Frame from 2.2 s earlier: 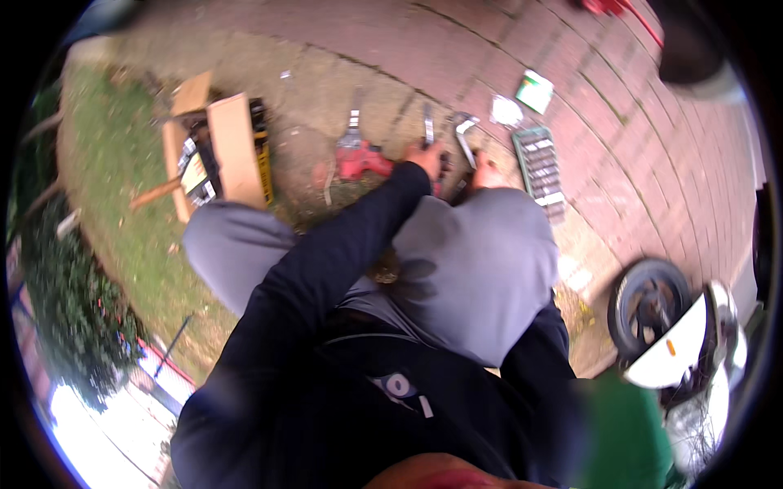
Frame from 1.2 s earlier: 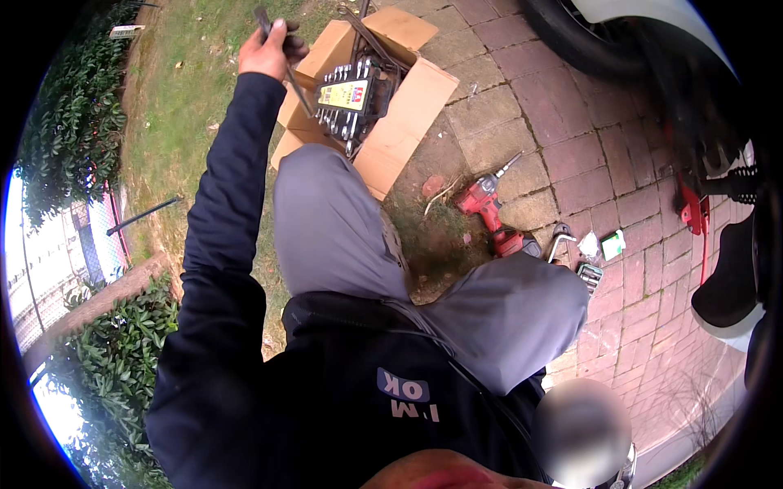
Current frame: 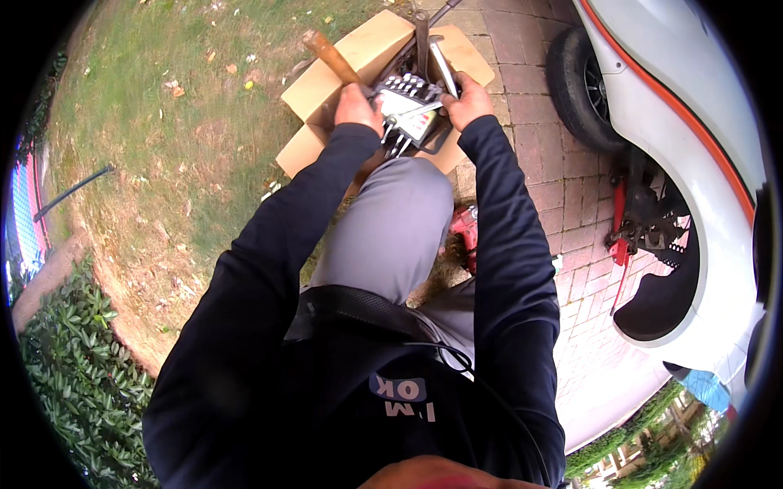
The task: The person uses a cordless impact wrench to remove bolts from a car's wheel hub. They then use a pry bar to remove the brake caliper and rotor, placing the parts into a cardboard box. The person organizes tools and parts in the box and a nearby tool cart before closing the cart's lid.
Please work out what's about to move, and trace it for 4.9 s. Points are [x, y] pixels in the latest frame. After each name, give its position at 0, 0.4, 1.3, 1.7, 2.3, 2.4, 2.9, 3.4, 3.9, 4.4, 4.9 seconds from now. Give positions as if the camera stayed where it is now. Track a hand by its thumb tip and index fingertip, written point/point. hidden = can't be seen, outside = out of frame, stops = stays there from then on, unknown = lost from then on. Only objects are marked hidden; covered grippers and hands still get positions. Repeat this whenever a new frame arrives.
green socket set tray: [530, 289] [530, 289] [530, 289] [530, 289] [530, 289] [530, 289] [530, 289] [530, 289] [530, 289] [513, 288] [520, 275]
wrench set in black holder with yellow label: [407, 112] [422, 118] [421, 119] [424, 122] [422, 125] [423, 124] [414, 127] [416, 122] [372, 105] [338, 83] [338, 83]
L-shaped chrome socket wrench: [445, 71] [469, 79] [509, 118] [504, 84] [443, 93] [445, 96] [438, 89] hidden hidden hidden hidden
silver combination wrench: [422, 110] [437, 115] [467, 136] [460, 122] [428, 138] [429, 138] hidden hidden hidden hidden hidden
left hand: [379, 98]/[360, 93] [399, 100]/[385, 86] [419, 150]/[417, 142] [422, 148]/[414, 118] [408, 137]/[409, 126] [411, 135]/[413, 124] [389, 150]/[406, 125] [393, 105]/[381, 83] [356, 70]/[359, 67] [398, 67]/[397, 45] [467, 200]/[457, 184]
right hand: [444, 93]/[446, 80] [462, 104]/[467, 93] [494, 118]/[494, 113] [486, 89]/[483, 86] [450, 111]/[453, 99] [451, 114]/[456, 100] [433, 90]/[431, 85] [469, 136]/[478, 121] [512, 175]/[525, 159] [490, 298]/[522, 300] [497, 288]/[528, 289]

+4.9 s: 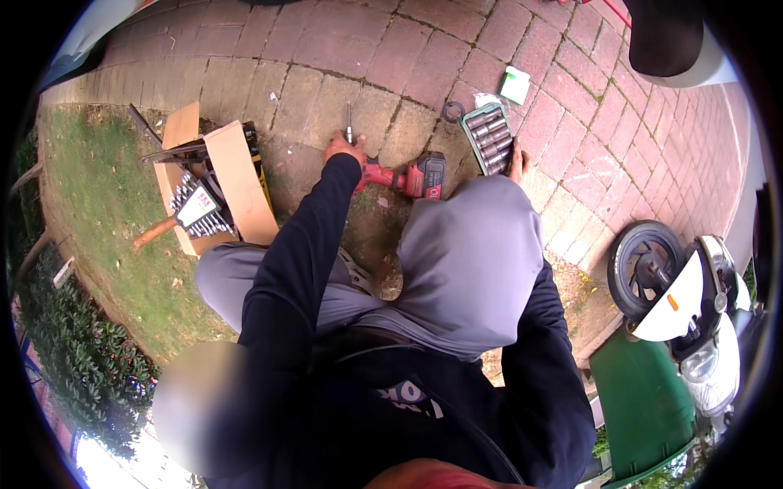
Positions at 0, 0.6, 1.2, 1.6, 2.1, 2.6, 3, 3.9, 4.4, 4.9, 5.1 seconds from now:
red cordless impact wrench: [385, 176] [580, 431] hidden hidden hidden hidden hidden hidden hidden hidden hidden
green socket set tray: [491, 139] [622, 359] hidden hidden hidden hidden hidden hidden hidden hidden hidden
long steel socket: [349, 117] [590, 399] hidden hidden hidden hidden hidden hidden hidden hidden hidden
left hand: [366, 138]/[346, 138] [495, 308]/[440, 309] unknown
right hand: [485, 177]/[521, 143] [583, 385]/[633, 358] unknown

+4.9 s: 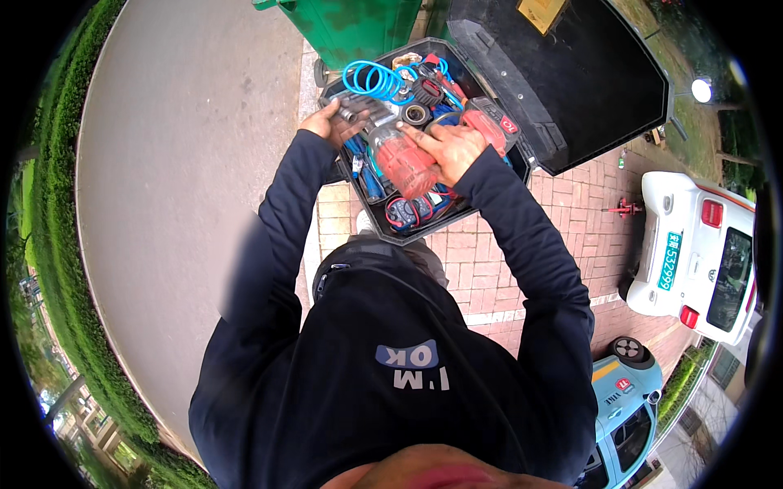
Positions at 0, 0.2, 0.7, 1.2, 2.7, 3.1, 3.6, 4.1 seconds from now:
red cordless impact wrench: [434, 149] [429, 151] [455, 139] [480, 100] [467, 105] [467, 105] [467, 105] hidden
green socket set tray: [362, 116] [362, 116] [362, 116] [376, 123] [355, 137] [349, 138] hidden hidden
long steel socket: [345, 114] [353, 114] [320, 93] hidden hidden hidden hidden hidden
bunch of blue hand tools: [365, 169] [365, 169] [365, 169] [365, 169] [391, 141] [371, 132] [346, 136] hidden
left hand: [337, 99]/[352, 104] [345, 98]/[362, 103] [331, 97]/[329, 101] [358, 92]/[348, 78] [359, 120]/[343, 97] [353, 148]/[351, 140] [324, 154]/[315, 141] [620, 192]/[618, 184]
right hand: [428, 161]/[405, 123] [420, 166]/[398, 127] [457, 143]/[443, 106] [470, 98]/[485, 91] [429, 154]/[435, 148] [395, 146]/[399, 143] [424, 222]/[425, 206] [607, 239]/[606, 234]

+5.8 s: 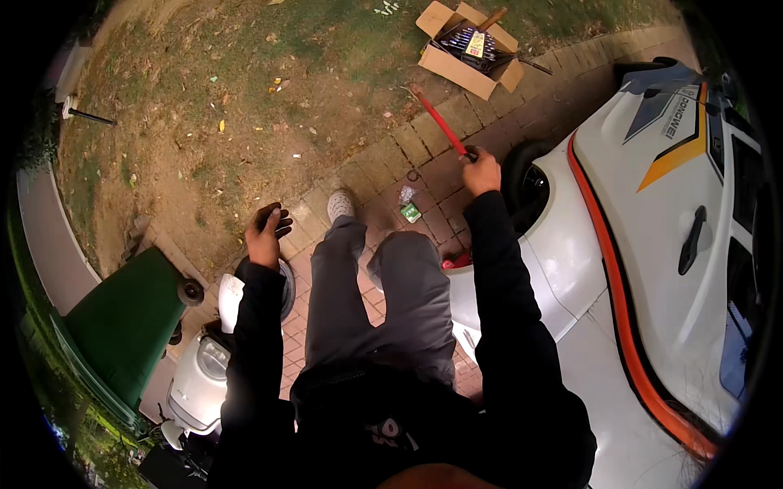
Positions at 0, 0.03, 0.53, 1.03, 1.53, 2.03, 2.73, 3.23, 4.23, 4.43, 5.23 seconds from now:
open cardboard box: [470, 49] [470, 49] [470, 49] [460, 66] [374, 99] [259, 317] [302, 418] [255, 393] [243, 384] [234, 389] [234, 389]
red jack handle with black grip: [444, 125] [472, 104] [252, 410] stops
black tool case lid: [181, 486] [181, 486] [181, 486] [181, 486] [181, 486] [181, 486] [181, 486] [181, 486] [181, 486] [181, 486] [192, 467]
left hand: [279, 200]/[282, 195] [285, 170]/[288, 166] [415, 36]/[402, 27] [425, 41]/[418, 38] [319, 123]/[312, 124] [262, 361]/[257, 358] [284, 422]/[281, 419] [227, 385]/[223, 382] [217, 376]/[209, 371] [239, 427]/[231, 423] [211, 457]/[210, 452]
right hand: [467, 152]/[473, 145] [482, 135]/[488, 129] [505, 90]/[515, 95] [500, 80]/[502, 83] [440, 82]/[446, 79] [314, 271]/[315, 260] [340, 409]/[341, 404] [290, 393]/[292, 388] [275, 385]/[285, 378] [276, 411]/[278, 402] [223, 487]/[218, 487]

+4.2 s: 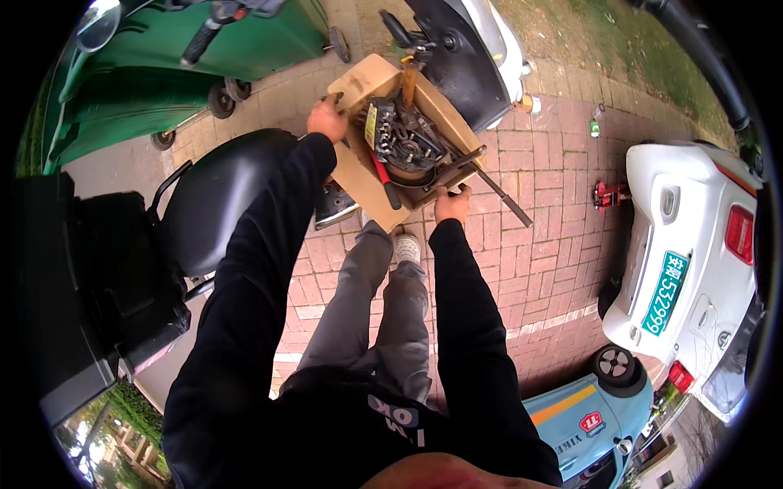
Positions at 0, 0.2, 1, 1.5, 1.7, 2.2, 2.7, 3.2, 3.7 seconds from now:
open cardboard box: [404, 141] [385, 136] stops
black tool case lid: [61, 293] [61, 293] [84, 310] [102, 295] [97, 294] [71, 316] [71, 316] [71, 316] hidden
left hand: [346, 110]/[338, 96] [315, 221]/[304, 202] [131, 322]/[136, 312] [117, 296]/[122, 291] [118, 291]/[123, 281] [107, 372]/[110, 365] unknown
right hand: [440, 186]/[464, 184] [439, 219]/[450, 206] [125, 387]/[114, 381] [102, 330]/[85, 307] [98, 328]/[81, 303] [71, 269]/[29, 224] [623, 53]/[602, 8] [617, 42]/outside [645, 95]/[641, 30]

